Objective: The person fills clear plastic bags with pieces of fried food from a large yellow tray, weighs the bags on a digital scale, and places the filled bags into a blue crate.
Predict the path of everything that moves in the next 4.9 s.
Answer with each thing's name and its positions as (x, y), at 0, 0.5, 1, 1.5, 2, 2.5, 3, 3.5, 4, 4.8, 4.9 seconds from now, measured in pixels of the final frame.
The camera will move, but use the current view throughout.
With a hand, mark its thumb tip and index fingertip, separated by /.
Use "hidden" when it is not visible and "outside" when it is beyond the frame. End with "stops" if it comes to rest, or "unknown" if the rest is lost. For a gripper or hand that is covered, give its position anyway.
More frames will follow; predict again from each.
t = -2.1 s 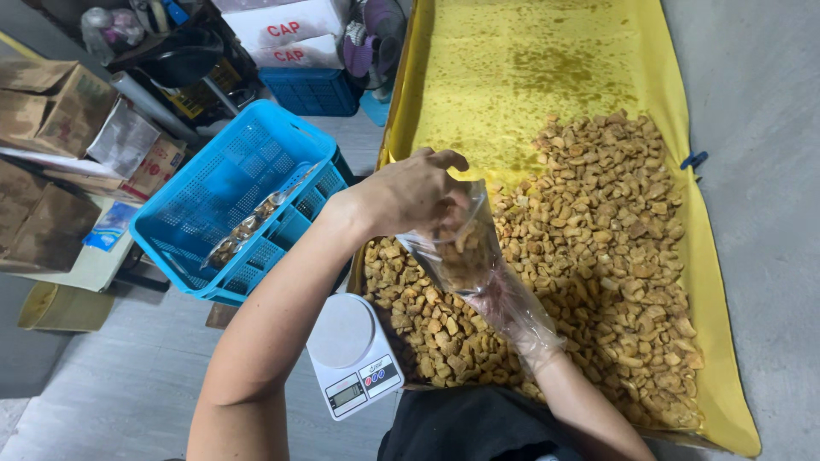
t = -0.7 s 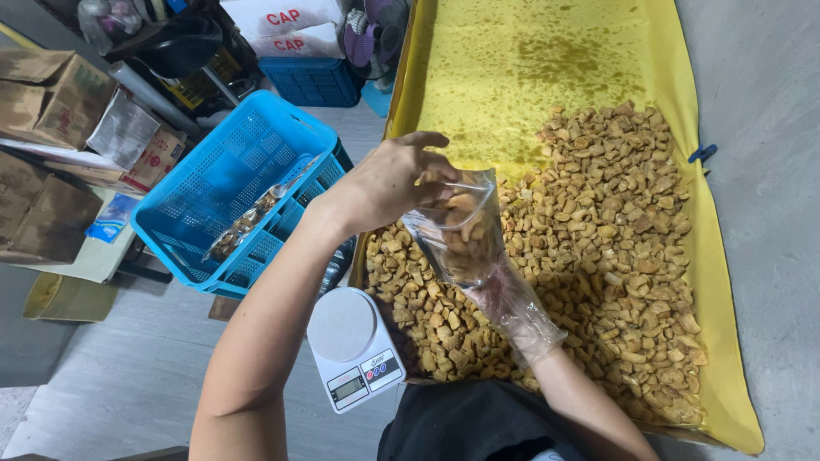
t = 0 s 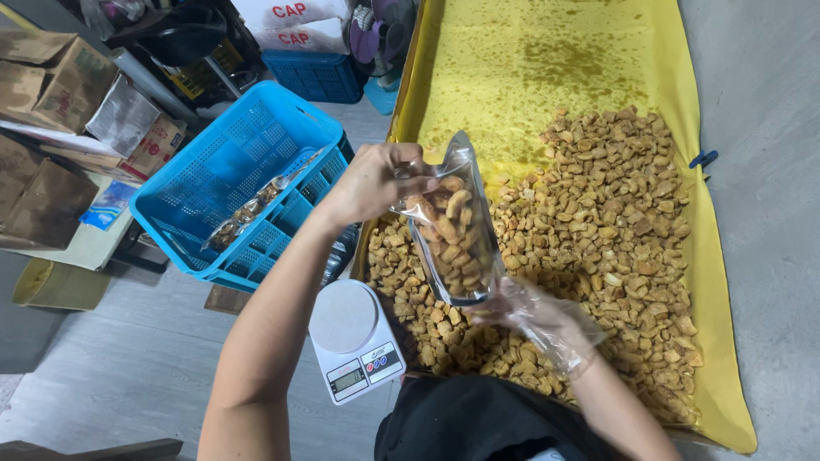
clear plastic bag filled with fried food: (452, 230) (457, 334) (440, 341) (437, 354) (444, 356) (369, 342) (191, 125) (270, 159) (291, 178) stops
left hand: (433, 185)/(418, 190) (451, 274)/(435, 269) (421, 269)/(419, 261) (427, 288)/(429, 276) (389, 312)/(366, 318) (328, 302)/(341, 286) (206, 129)/(200, 107) (268, 165)/(271, 148) (287, 177)/(290, 167) (278, 250)/(272, 249) (286, 280)/(267, 275)
right hand: (494, 298)/(469, 272) (466, 279)/(454, 258) (456, 266)/(445, 261) (455, 272)/(447, 272) (454, 284)/(456, 293) (361, 272)/(353, 271) (211, 108)/(195, 100) (282, 146)/(273, 141) (300, 164)/(288, 160) (343, 205)/(355, 200) (374, 229)/(373, 205)

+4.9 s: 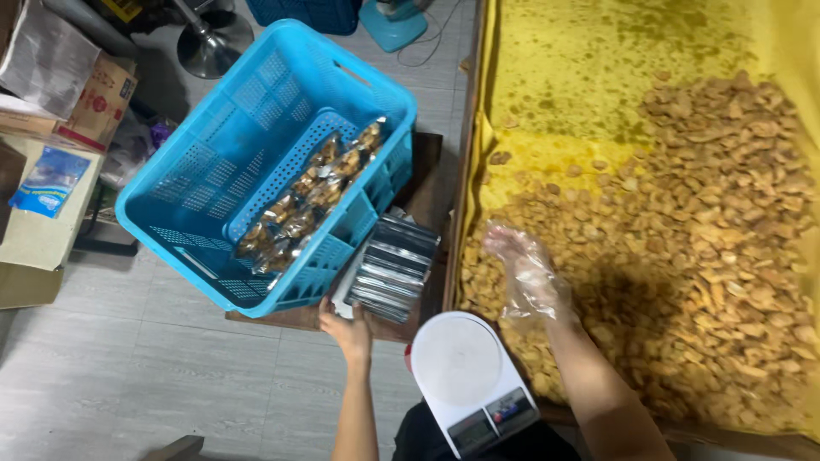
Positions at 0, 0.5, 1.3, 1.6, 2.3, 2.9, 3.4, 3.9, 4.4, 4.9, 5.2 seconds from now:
empty silver-backed plastic bag: hidden hidden (355, 312) (360, 339) (497, 321) (517, 326) (518, 337) (552, 324) (528, 321) (503, 329) (511, 325)
left hand: (352, 302)/(328, 298) (369, 313)/(375, 304) (358, 316)/(352, 319) (364, 360)/(347, 343) (499, 338)/(491, 351) (515, 356)/(509, 342) (517, 365)/(513, 362) (550, 342)/(544, 344) (523, 350)/(516, 338) (500, 367)/(493, 355) (509, 358)/(501, 344)
right hand: (521, 268)/(513, 234) (653, 354)/(642, 339) (621, 327)/(609, 314) (603, 314)/(590, 306) (596, 325)/(584, 317) (579, 284)/(569, 280) (527, 257)/(512, 244) (556, 208)/(541, 197) (501, 154)/(501, 138) (525, 171)/(517, 138) (490, 190)/(485, 182)

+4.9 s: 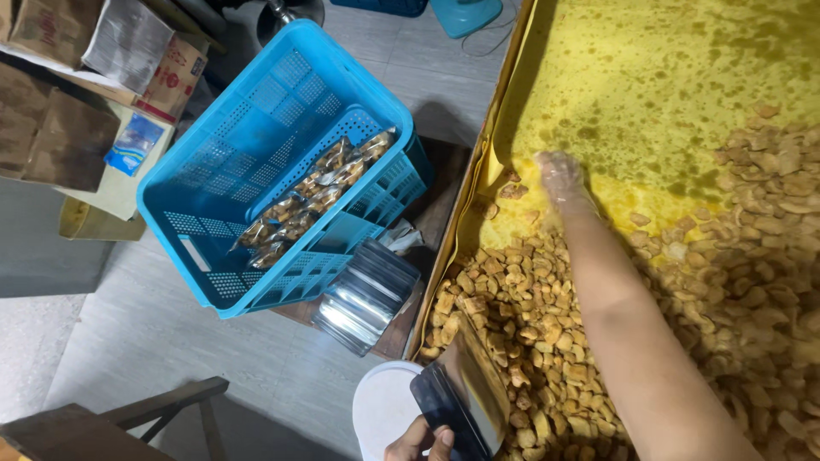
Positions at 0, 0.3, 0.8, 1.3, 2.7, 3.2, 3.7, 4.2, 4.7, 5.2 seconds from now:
empty silver-backed plastic bag: (463, 389) (465, 391) (474, 408) (478, 419) (496, 456) (490, 446) (502, 428) (514, 428) (495, 438) (486, 426)
left hand: (445, 431)/(444, 414) (449, 429)/(450, 408) (462, 443)/(462, 423) outside/(458, 446) outside outside outside outside outside (473, 453)/(465, 434)
right hand: (546, 204)/(545, 164) (485, 230)/(485, 218) (515, 315)/(523, 280) (628, 233)/(629, 205) (627, 345)/(627, 357) (622, 369)/(631, 356) (637, 322)/(647, 324) (643, 383)/(647, 359) (615, 337)/(599, 337) (561, 245)/(550, 233)

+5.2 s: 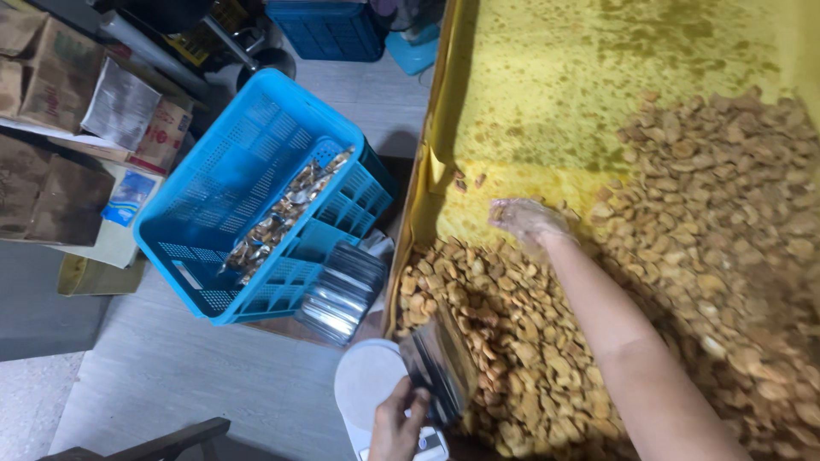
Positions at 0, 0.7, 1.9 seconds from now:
empty silver-backed plastic bag: (438, 366) (432, 352) (544, 320)
left hand: (427, 388)/(421, 376) (417, 383)/(418, 376) (528, 371)/(535, 357)
right hand: (498, 212)/(491, 205) (515, 191)/(508, 170) (556, 390)/(557, 375)

